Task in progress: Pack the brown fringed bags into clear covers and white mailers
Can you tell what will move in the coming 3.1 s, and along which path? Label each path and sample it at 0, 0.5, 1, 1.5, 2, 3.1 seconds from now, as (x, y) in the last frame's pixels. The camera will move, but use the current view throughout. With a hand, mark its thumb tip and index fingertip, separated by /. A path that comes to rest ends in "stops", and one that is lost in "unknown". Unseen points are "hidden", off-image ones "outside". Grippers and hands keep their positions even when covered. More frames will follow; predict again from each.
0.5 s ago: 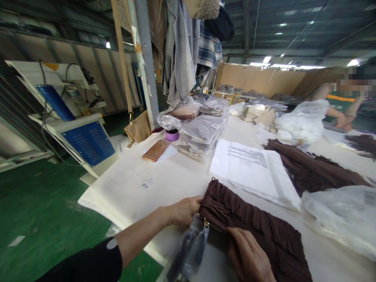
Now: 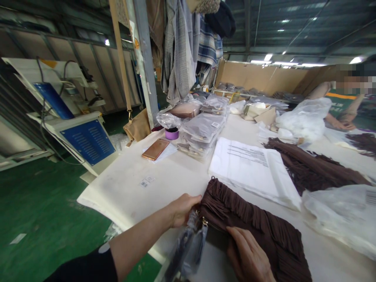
brown fringed bag: (251, 227) (252, 229) (252, 229) (251, 229) (250, 230) (253, 242)
plastic-wrapped strap: (187, 249) (187, 249) (187, 249) (187, 249) (187, 249) (191, 272)
left hand: (209, 198)/(204, 209) (190, 207)/(184, 215) (196, 188)/(205, 204) (207, 183)/(213, 200) (213, 193)/(216, 210) (209, 226)/(204, 223)
right hand: (235, 242)/(226, 230) (235, 243)/(226, 230) (235, 243)/(226, 230) (233, 245)/(224, 231) (231, 246)/(222, 233) (233, 258)/(220, 239)

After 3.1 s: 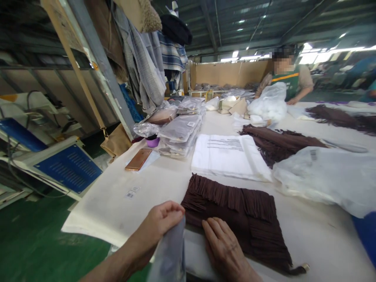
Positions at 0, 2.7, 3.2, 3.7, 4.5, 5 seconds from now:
brown fringed bag: (235, 219) (273, 199) stops
plastic-wrapped strap: (169, 255) hidden hidden (276, 221) stops
small clear plastic cover: hidden hidden hidden (327, 223) outside (374, 193)
right hand: (214, 237)/(202, 224) outside outside outside unknown

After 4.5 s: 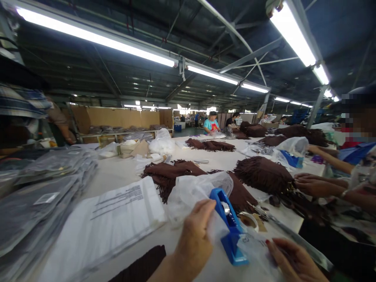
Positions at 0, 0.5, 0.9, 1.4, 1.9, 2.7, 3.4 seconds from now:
small clear plastic cover: (256, 252) (240, 263) (226, 272) outside outside outside outside
small clear plastic cover: (216, 225) (198, 203) (190, 194) hidden hidden hidden hidden

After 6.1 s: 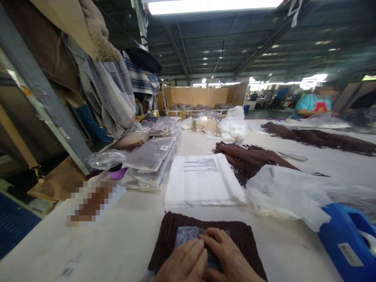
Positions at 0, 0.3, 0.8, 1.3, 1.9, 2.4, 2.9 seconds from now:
small clear plastic cover: (200, 243) (212, 253) (214, 254) (219, 251) (205, 251) stops
right hand: (203, 276)/(196, 239) (217, 227)/(209, 221) (211, 201)/(208, 204) (205, 198)/(213, 197) (205, 199)/(211, 196) (235, 193)/(229, 194) (240, 194)/(242, 194)

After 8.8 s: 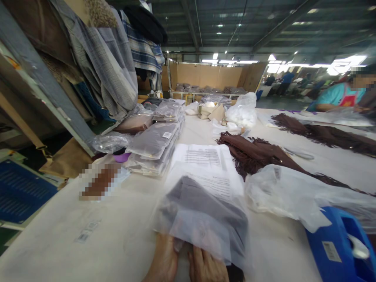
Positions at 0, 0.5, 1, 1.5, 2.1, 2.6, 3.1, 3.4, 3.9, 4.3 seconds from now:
small clear plastic cover: (203, 235) (202, 231) (201, 235) (199, 237) (192, 240) (198, 221) (194, 217) (198, 217) stops
left hand: (182, 218)/(180, 210) (184, 226)/(174, 215) unknown
right hand: (195, 250)/(190, 234) (196, 228)/(196, 210) (195, 224)/(198, 209) (197, 228)/(198, 215) (201, 240)/(199, 217) (211, 252)/(213, 234) (198, 260)/(189, 244) (205, 245)/(199, 226) (199, 227)/(197, 210) (202, 225)/(199, 209)

